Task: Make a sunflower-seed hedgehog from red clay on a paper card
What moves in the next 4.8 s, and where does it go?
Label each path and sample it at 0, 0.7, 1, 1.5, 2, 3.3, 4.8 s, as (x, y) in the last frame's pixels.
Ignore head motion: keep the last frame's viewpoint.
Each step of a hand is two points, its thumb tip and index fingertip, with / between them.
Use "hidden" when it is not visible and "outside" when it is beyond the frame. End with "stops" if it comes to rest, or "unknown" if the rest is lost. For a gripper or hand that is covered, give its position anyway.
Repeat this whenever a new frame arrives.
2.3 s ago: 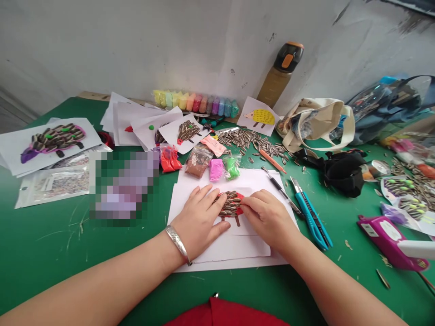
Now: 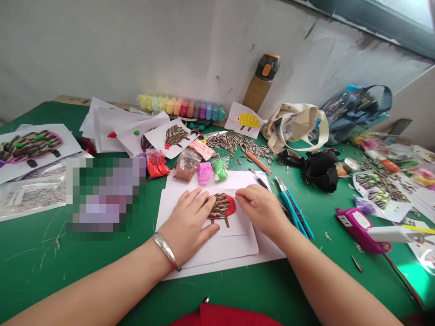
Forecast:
right hand: (240, 195)/(236, 199) (254, 169)/(247, 174) (238, 203)/(233, 206) (237, 208)/(229, 207) (238, 209)/(229, 210) (235, 211)/(233, 212) (241, 163)/(237, 167)

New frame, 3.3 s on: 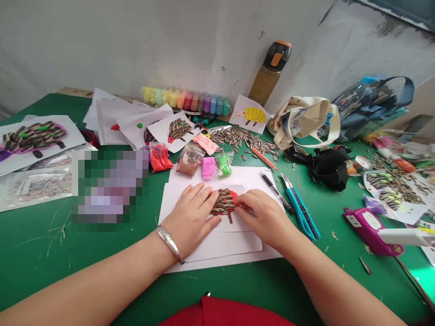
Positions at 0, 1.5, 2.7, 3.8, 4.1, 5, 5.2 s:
striped sunflower seed: hidden (240, 159) (233, 206) stops
right hand: (239, 207)/(236, 208) (245, 159)/(241, 163) (241, 211)/(233, 211) stops

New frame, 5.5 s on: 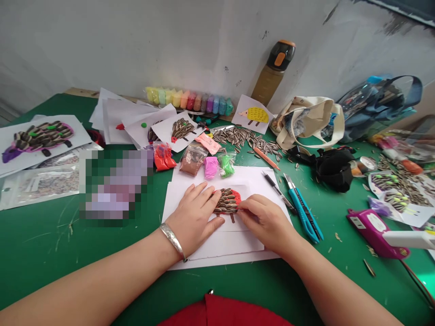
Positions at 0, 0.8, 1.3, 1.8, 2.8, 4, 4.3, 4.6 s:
orange craft knife: (266, 158) (266, 158) (266, 158) (266, 158) (269, 175) (273, 174) stops
striped sunflower seed: hidden hidden hidden hidden hidden (248, 180) (246, 189) (244, 190)
right hand: (241, 212)/(235, 211) (245, 203)/(241, 206) (248, 203)/(240, 206) (246, 203)/(240, 206) (277, 161)/(273, 161) (253, 178)/(248, 174) (253, 195)/(249, 181) (248, 189)/(244, 183)

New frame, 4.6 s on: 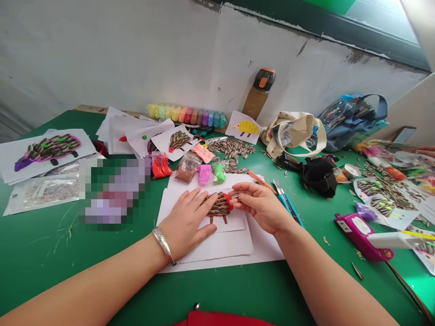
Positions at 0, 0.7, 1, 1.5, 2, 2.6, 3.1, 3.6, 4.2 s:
right hand: (237, 194)/(234, 189) (235, 193)/(232, 192) (235, 194)/(228, 194) (236, 194)/(226, 194) (232, 194)/(222, 197) (233, 194)/(230, 199) (234, 193)/(231, 199) (248, 169)/(244, 175) (247, 168)/(241, 170)

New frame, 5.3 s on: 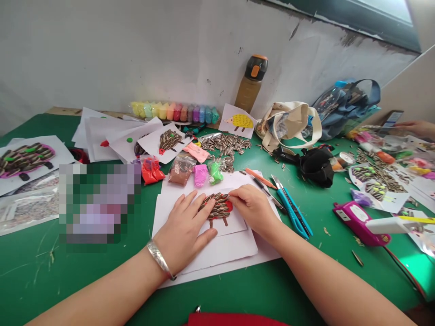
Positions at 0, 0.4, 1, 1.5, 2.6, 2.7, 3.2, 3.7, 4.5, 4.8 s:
right hand: (232, 197)/(228, 200) (234, 198)/(230, 197) (232, 199)/(229, 205) (249, 176)/(242, 176) (237, 201)/(228, 202) (238, 200)/(229, 202) (233, 202)/(227, 205) (236, 201)/(233, 207) (240, 173)/(236, 178) (236, 170)/(234, 178)

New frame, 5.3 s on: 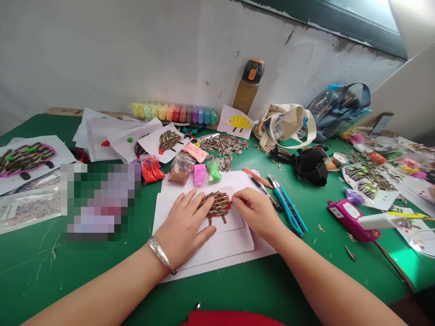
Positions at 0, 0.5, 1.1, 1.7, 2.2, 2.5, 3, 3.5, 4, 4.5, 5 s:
right hand: (236, 200)/(233, 206) (235, 201)/(236, 209) (237, 204)/(235, 210) (235, 205)/(232, 209) (229, 204)/(221, 202) (234, 199)/(226, 194) (233, 198)/(226, 197) (234, 198)/(225, 198) (234, 198)/(226, 198) stops

